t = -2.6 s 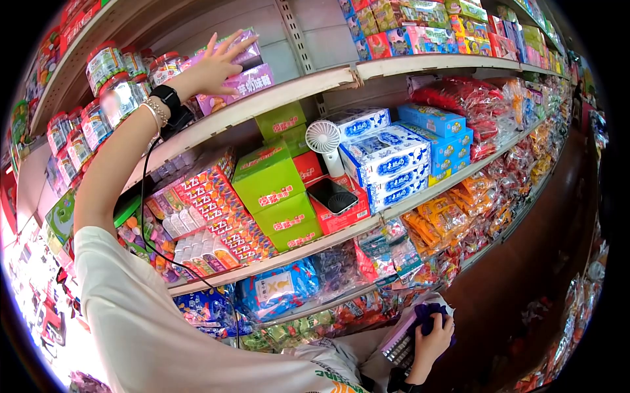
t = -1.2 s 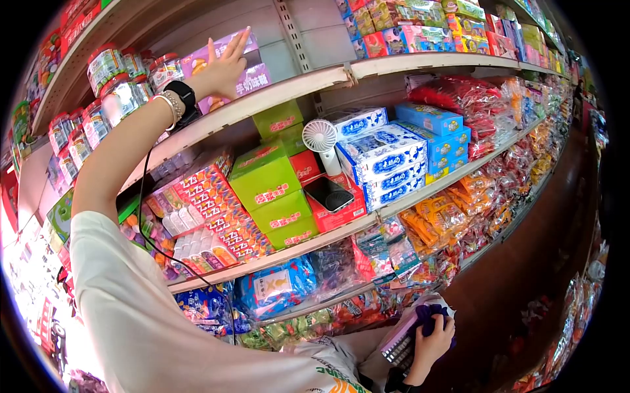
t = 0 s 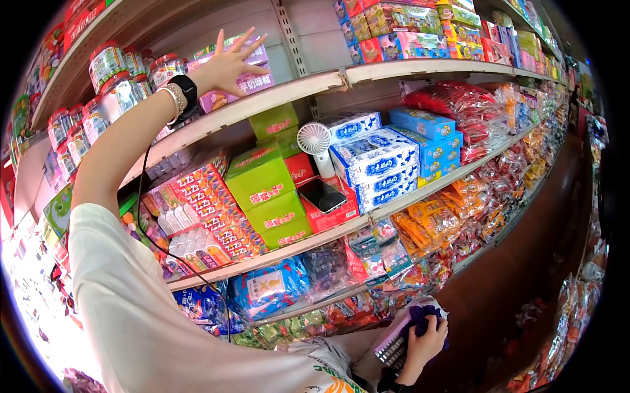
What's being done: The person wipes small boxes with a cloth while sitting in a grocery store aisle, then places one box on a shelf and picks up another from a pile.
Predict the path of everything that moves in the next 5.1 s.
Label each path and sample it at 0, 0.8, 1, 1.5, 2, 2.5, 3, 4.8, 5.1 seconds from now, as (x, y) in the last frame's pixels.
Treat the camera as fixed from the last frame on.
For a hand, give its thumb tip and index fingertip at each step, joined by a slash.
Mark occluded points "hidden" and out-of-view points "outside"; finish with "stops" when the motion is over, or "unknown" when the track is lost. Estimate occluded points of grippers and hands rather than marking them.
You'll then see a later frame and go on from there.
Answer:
left hand: (233, 90)/(267, 69) (234, 94)/(253, 50) (233, 91)/(255, 48) (244, 72)/(270, 39) (235, 72)/(251, 37) (231, 86)/(266, 63) (232, 63)/(239, 62) (221, 79)/(253, 65) (228, 96)/(254, 68)

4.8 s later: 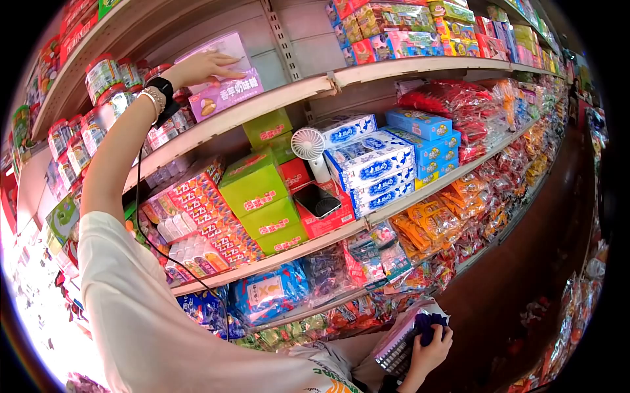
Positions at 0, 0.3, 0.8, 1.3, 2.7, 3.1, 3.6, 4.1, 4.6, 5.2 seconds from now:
left hand: (212, 88)/(243, 73) (219, 105)/(244, 76) (213, 79)/(237, 75) (212, 106)/(243, 76) (210, 72)/(211, 41) (199, 64)/(205, 38) (206, 79)/(205, 46) (219, 77)/(218, 52) (241, 75)/(245, 49) (235, 91)/(255, 71)

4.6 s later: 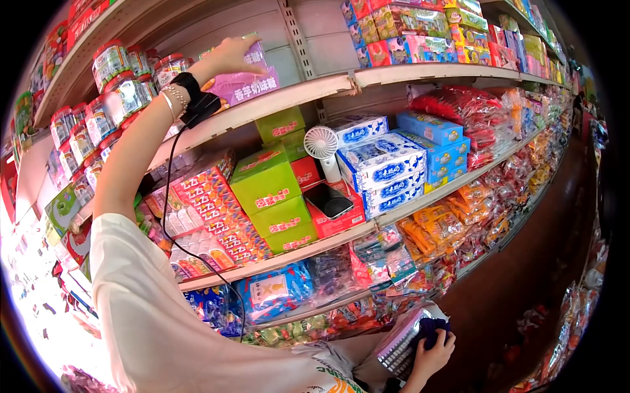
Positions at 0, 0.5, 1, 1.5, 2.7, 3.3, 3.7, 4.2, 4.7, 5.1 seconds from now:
purple candy box with silver packs: (408, 342) (408, 342) (409, 343) (407, 342) (396, 336) (401, 339) stops
dark purple cloth: (432, 330) (432, 330) (434, 331) (431, 330) (408, 336) (420, 326) (413, 329) (403, 337) (422, 317) (404, 337)
left hand: (259, 68)/(264, 42) (252, 84)/(273, 65) (243, 81)/(267, 54) (227, 77)/(247, 32) (392, 326)/(400, 311) (396, 324)/(404, 310) stops
right hand: (427, 339)/(438, 331) (427, 339)/(438, 331) (427, 340)/(438, 332) (424, 340)/(437, 332) (394, 346)/(405, 334) (407, 339)/(415, 325) (405, 340)/(412, 328) (388, 348)/(394, 336) (413, 328)/(420, 315) (388, 348)/(394, 336)

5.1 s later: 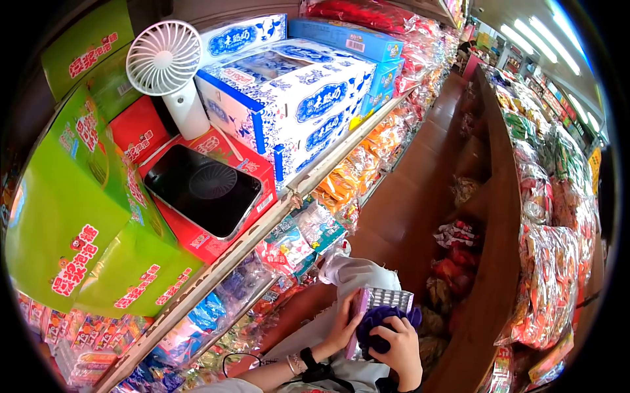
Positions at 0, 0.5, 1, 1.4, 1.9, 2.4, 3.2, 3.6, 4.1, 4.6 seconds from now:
dark purple cloth: (384, 327) (401, 303) (405, 333) (415, 306) (411, 336) (383, 329) (385, 311) (387, 309) (390, 316) (401, 305)
left hand: (361, 310)/(355, 287) (364, 315)/(355, 288) (363, 312)/(358, 288) (368, 318)/(354, 288) (367, 318)/(353, 291) (365, 315)/(361, 293) (370, 341)/(358, 304) (377, 345)/(368, 302) (371, 342)/(364, 298) unknown
right hand: (372, 345)/(373, 332) (397, 308)/(404, 298) (402, 336)/(411, 328) (414, 302)/(419, 297) (408, 334)/(412, 326) (370, 349)/(373, 333) (372, 320)/(380, 308) (381, 315)/(388, 302) (377, 335)/(382, 319) (397, 320)/(405, 305)

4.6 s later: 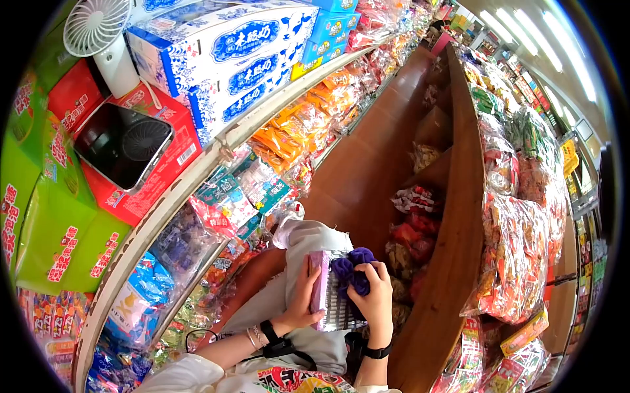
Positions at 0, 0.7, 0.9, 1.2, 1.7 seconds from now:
dark purple cloth: (353, 270) (351, 273) (351, 274) (343, 290) (357, 252)
right hand: (350, 286)/(357, 269) (346, 288)/(354, 272) (346, 288)/(353, 267) (336, 312)/(331, 290) (354, 260)/(354, 241)

